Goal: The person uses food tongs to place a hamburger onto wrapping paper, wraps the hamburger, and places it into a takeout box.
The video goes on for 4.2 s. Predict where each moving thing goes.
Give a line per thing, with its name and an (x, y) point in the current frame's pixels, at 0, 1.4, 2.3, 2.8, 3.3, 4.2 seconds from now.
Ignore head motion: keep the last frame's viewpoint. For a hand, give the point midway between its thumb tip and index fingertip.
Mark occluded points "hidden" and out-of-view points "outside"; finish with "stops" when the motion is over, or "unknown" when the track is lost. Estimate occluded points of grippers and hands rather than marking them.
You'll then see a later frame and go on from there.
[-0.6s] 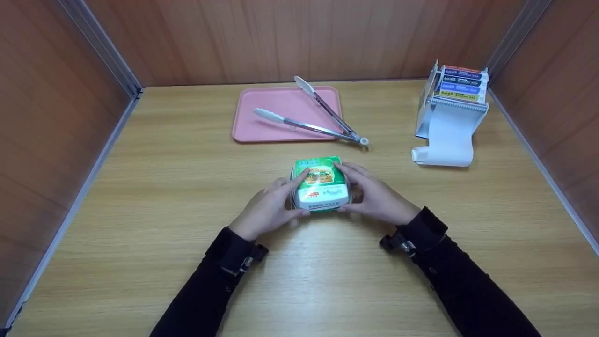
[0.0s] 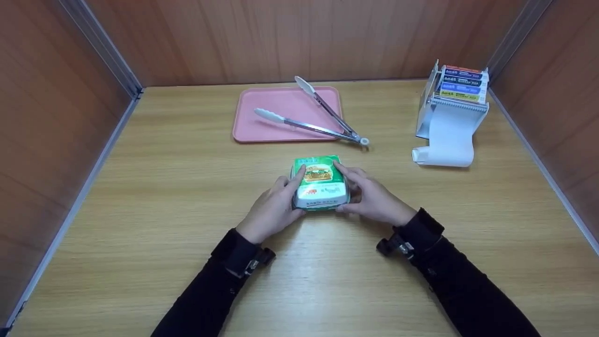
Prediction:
left hand: (302, 190) (300, 173) (302, 176) (302, 177) (299, 177) (295, 186)
right hand: (332, 184) (329, 171) (329, 170) (330, 169) (328, 170) (331, 182)

